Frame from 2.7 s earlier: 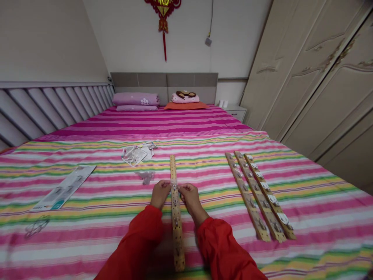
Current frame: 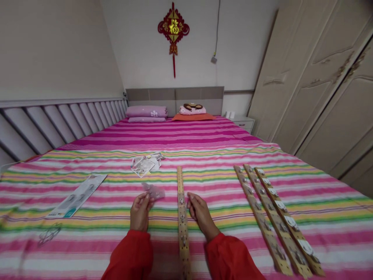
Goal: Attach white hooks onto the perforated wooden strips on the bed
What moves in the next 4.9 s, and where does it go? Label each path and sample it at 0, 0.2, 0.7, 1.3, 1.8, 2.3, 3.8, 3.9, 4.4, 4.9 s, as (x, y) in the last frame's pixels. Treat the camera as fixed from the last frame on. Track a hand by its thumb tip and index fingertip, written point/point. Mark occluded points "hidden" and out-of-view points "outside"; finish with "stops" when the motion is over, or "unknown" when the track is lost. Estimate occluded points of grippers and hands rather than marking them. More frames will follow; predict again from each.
clear adhesive hook: (147, 196) (147, 189) (152, 193) (152, 194) (149, 194) (148, 196) (181, 185) stops
left hand: (148, 195)/(146, 194) (145, 193)/(142, 194) (149, 194)/(147, 193) (156, 193)/(149, 192) (150, 196)/(147, 196) (147, 200)/(145, 196) (180, 184)/(179, 184) stops
right hand: (191, 195)/(187, 197) (191, 195)/(187, 198) (191, 195)/(187, 198) (191, 194)/(188, 199) (191, 195)/(187, 197) (192, 196)/(188, 197) (183, 184)/(183, 182) stops

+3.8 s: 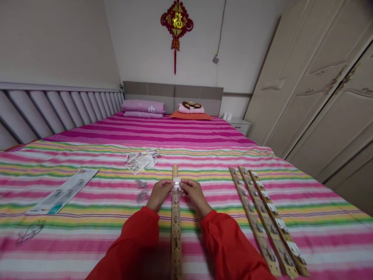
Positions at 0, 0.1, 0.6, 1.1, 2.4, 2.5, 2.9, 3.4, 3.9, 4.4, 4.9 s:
clear adhesive hook: (177, 184) (176, 184) (176, 185) (175, 186) (176, 200) (175, 205) stops
clear adhesive hook: (142, 196) (142, 196) (142, 196) (142, 196) (142, 196) (142, 196) (142, 196) (142, 196) (164, 197) (177, 193) (177, 190)
left hand: (176, 183)/(174, 183) (176, 183)/(174, 183) (175, 183)/(173, 185) (175, 185)/(172, 183) (178, 199)/(179, 199) (178, 204)/(180, 203) (152, 205)/(153, 197) (140, 198)/(140, 196) (161, 200)/(159, 199) (177, 189)/(177, 184) (178, 188)/(175, 186)
right hand: (179, 183)/(179, 182) (179, 184)/(178, 182) (178, 186)/(178, 182) (178, 186)/(178, 182) (176, 197)/(174, 205) (176, 201)/(175, 210) (181, 204)/(178, 206) (184, 204)/(181, 207) (185, 203)/(183, 205) (181, 193)/(179, 192) (180, 189)/(180, 190)

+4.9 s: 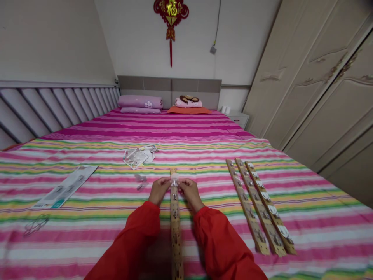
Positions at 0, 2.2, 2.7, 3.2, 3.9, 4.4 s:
clear adhesive hook: (142, 186) (142, 186) (142, 185) (175, 185) (178, 185) (174, 175)
left hand: (175, 181)/(173, 179) (165, 187)/(165, 182) (145, 187)/(143, 187) (172, 183)/(175, 181) (176, 181)/(177, 179) (173, 174)/(170, 173)

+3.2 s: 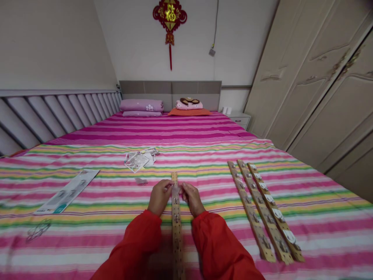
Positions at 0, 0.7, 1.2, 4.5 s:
clear adhesive hook: (175, 189) (178, 189) (174, 178) (173, 180)
left hand: (173, 187)/(176, 185) (176, 185)/(178, 182) (174, 177)/(171, 177) (168, 198)/(169, 196)
right hand: (183, 183)/(179, 187) (183, 187)/(182, 187) (181, 180)/(181, 174) (185, 207)/(183, 213)

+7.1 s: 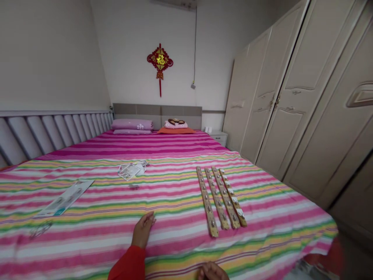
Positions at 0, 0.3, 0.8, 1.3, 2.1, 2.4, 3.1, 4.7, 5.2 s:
perforated wooden strip: (206, 200) (206, 200) (206, 200) (206, 200) (206, 200) (206, 200) (172, 198) (144, 203) (142, 216)

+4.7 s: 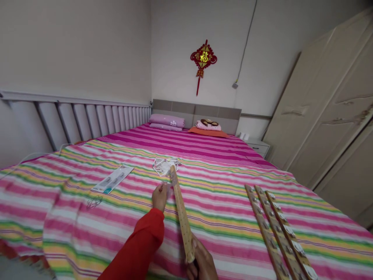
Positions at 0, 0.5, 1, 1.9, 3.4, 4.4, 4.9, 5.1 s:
perforated wooden strip: (181, 208) (173, 219) (178, 215) (186, 210) (186, 207) stops
perforated wooden strip: (265, 229) (265, 229) (265, 229) (265, 229) (218, 204) (178, 197) (177, 221) (180, 222)
left hand: (166, 183)/(167, 184) (163, 176)/(165, 179) (167, 182)/(167, 180) (191, 212)/(186, 201) (200, 218)/(193, 206) unknown

